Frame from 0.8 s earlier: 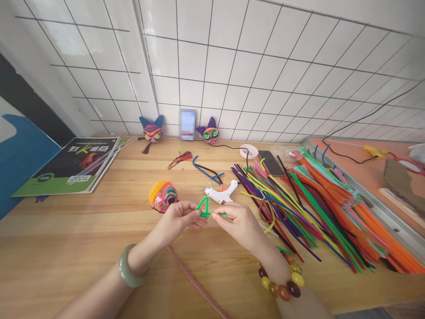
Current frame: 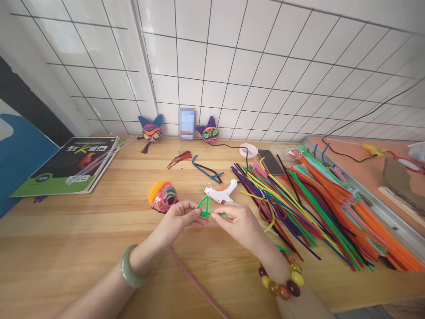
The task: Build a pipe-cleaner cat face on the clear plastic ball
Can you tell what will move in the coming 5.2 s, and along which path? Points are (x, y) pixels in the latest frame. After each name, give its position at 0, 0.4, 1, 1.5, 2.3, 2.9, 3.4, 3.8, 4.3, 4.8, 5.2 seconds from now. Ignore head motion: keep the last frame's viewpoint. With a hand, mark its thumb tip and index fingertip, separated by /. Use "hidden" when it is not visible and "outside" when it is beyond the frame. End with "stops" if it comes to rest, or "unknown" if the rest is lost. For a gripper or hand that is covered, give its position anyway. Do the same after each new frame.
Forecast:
bent green pipe cleaner: (205, 207) (205, 207) (204, 206) (204, 206) (204, 206) (204, 207) (204, 208) (204, 208) (206, 210) (206, 213) (207, 217)
left hand: (205, 211)/(202, 213) (206, 210)/(203, 211) (208, 214)/(203, 210) (208, 213)/(203, 210) (208, 214)/(203, 210) (208, 214)/(204, 210) (206, 215)/(204, 210) (205, 215)/(203, 210) (206, 218)/(207, 214) (205, 219)/(205, 216) (205, 224)/(205, 218)
right hand: (215, 214)/(212, 218) (215, 214)/(211, 217) (214, 214)/(211, 218) (214, 214)/(211, 217) (214, 215)/(209, 218) (213, 216)/(210, 219) (213, 216)/(208, 216) (213, 215)/(208, 216) (213, 218)/(208, 224) (211, 223)/(208, 225) (212, 226)/(211, 230)

